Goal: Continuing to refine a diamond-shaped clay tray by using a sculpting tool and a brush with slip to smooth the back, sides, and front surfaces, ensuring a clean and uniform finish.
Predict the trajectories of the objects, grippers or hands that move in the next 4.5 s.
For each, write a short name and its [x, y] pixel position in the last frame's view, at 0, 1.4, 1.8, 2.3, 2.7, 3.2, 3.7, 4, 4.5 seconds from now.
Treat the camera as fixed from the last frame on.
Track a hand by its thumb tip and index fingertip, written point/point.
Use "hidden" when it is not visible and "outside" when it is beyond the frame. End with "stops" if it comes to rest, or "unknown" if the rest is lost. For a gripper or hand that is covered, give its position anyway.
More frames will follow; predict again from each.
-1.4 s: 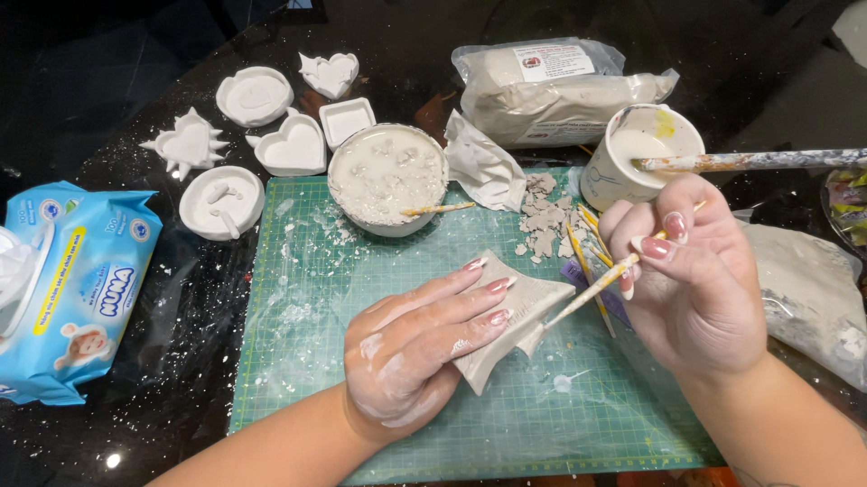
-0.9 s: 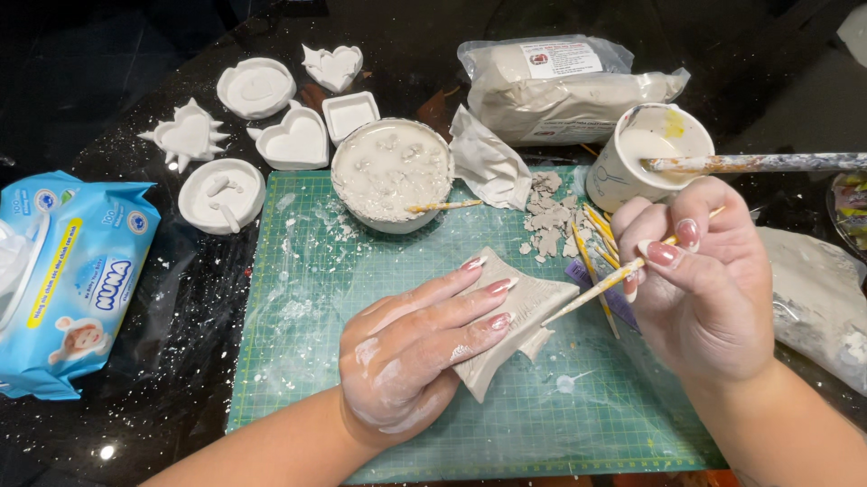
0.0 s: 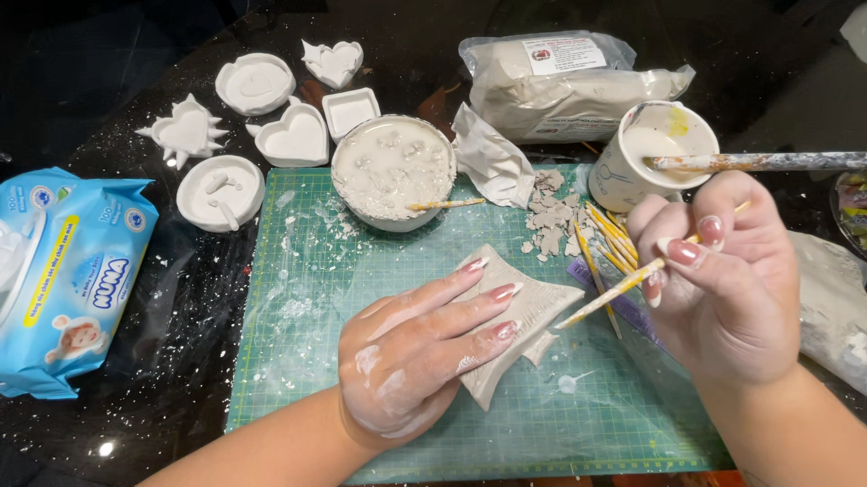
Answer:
diamond-shaped gray clay tray: [507, 318] [510, 325] [511, 326] [513, 326] [512, 327] [512, 326] [511, 326] [525, 355] [527, 361]
yellow clay-smeared sculpting tool: [649, 268] [631, 291] [643, 284] [632, 289] [631, 290] [628, 289] [677, 164] [478, 134] [413, 149]
left hand: [463, 358]/[503, 333] [493, 361]/[517, 349] [494, 361]/[518, 348] [494, 361]/[518, 349] [496, 361]/[519, 349] [494, 362]/[517, 347] [483, 363]/[522, 343] [514, 387]/[541, 374] [522, 394]/[542, 379]
right hand: [670, 249]/[712, 243] [641, 262]/[681, 256] [652, 258]/[693, 251] [640, 262]/[682, 256] [640, 263]/[680, 258] [641, 260]/[678, 253] [718, 143]/[709, 144] [495, 102]/[483, 124] [409, 120]/[410, 149]

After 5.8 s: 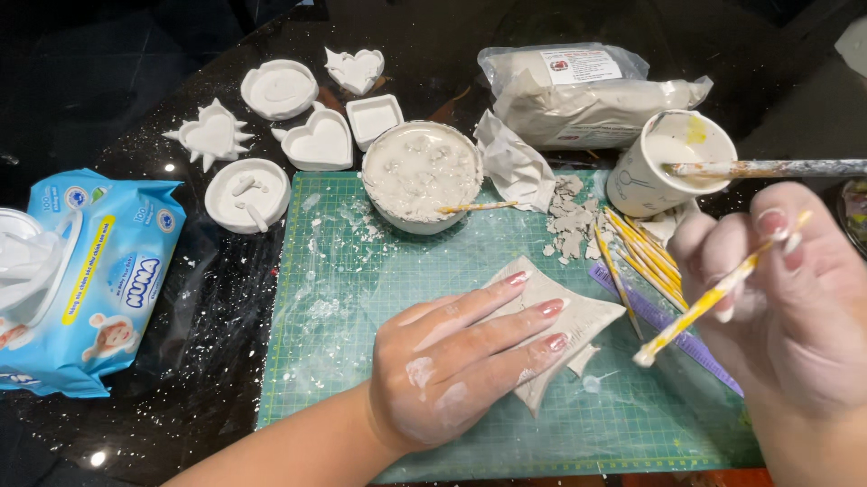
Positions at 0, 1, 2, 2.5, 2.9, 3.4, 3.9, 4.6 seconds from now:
yellow clay-smeared sculpting tool: [722, 287] [658, 307] [688, 301] [684, 310] [668, 310] [687, 304] [668, 309] [679, 307]
left hand: [521, 362]/[554, 346] [538, 371]/[557, 358] stops
right hand: [778, 246]/[768, 243] [679, 276]/[706, 270] [712, 274]/[750, 272] [703, 271]/[735, 272] [677, 270]/[712, 269] [698, 263]/[741, 268] [679, 270]/[717, 265] [691, 269]/[733, 270]

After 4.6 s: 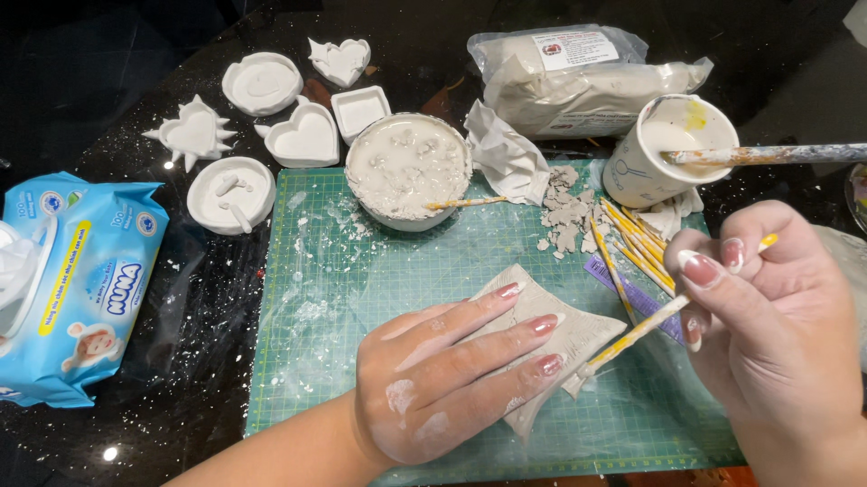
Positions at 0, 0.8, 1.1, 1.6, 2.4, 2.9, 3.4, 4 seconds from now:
yellow clay-smeared sculpting tool: [676, 306] [681, 309] [653, 310] [671, 305] [652, 311] [699, 306] [662, 311] [681, 301]
right hand: [689, 265]/[733, 266] [706, 276]/[739, 270] [674, 281]/[707, 269] [691, 275]/[731, 270] [665, 270]/[706, 271] [723, 271]/[767, 265] [676, 279]/[716, 277] [697, 266]/[739, 267]

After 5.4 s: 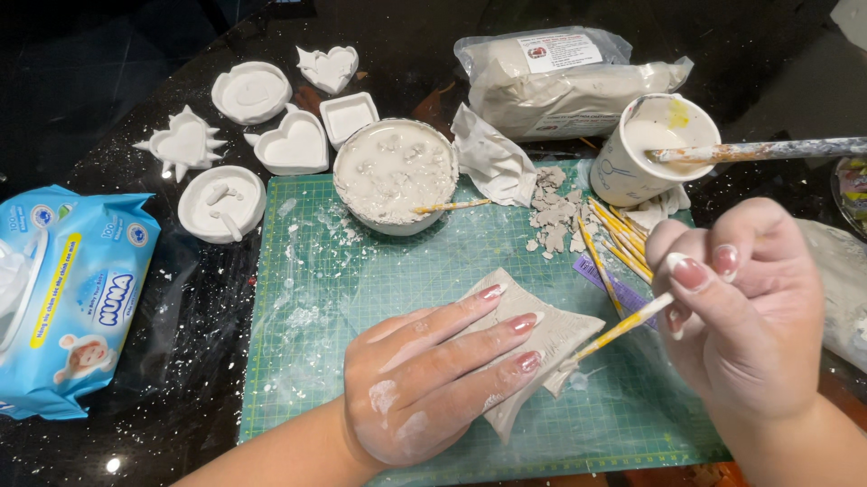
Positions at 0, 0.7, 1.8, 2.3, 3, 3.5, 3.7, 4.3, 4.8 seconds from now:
diamond-shaped gray clay tray: [522, 342] [518, 342] [530, 343] [532, 364] [534, 366] [540, 376] [539, 382] [524, 343] [502, 348]
yellow clay-smeared sculpting tool: [657, 306] [693, 296] [621, 307] [596, 336] [622, 333] [786, 292] [748, 348] [844, 141] [656, 324]
left hand: [508, 376]/[529, 363] [498, 379]/[525, 361] [505, 343]/[524, 338] [501, 358]/[531, 357] [518, 363]/[533, 357] [499, 385]/[537, 377] [503, 415]/[544, 392] [498, 351]/[522, 338] [521, 369]/[527, 334]
right hand: [677, 262]/[727, 271] [723, 253]/[774, 266] [742, 421]/[723, 415] [720, 475]/[697, 441] [720, 437]/[683, 424] [855, 425]/[773, 367] [829, 413]/[730, 388] outside/[831, 281] [707, 475]/[710, 448]

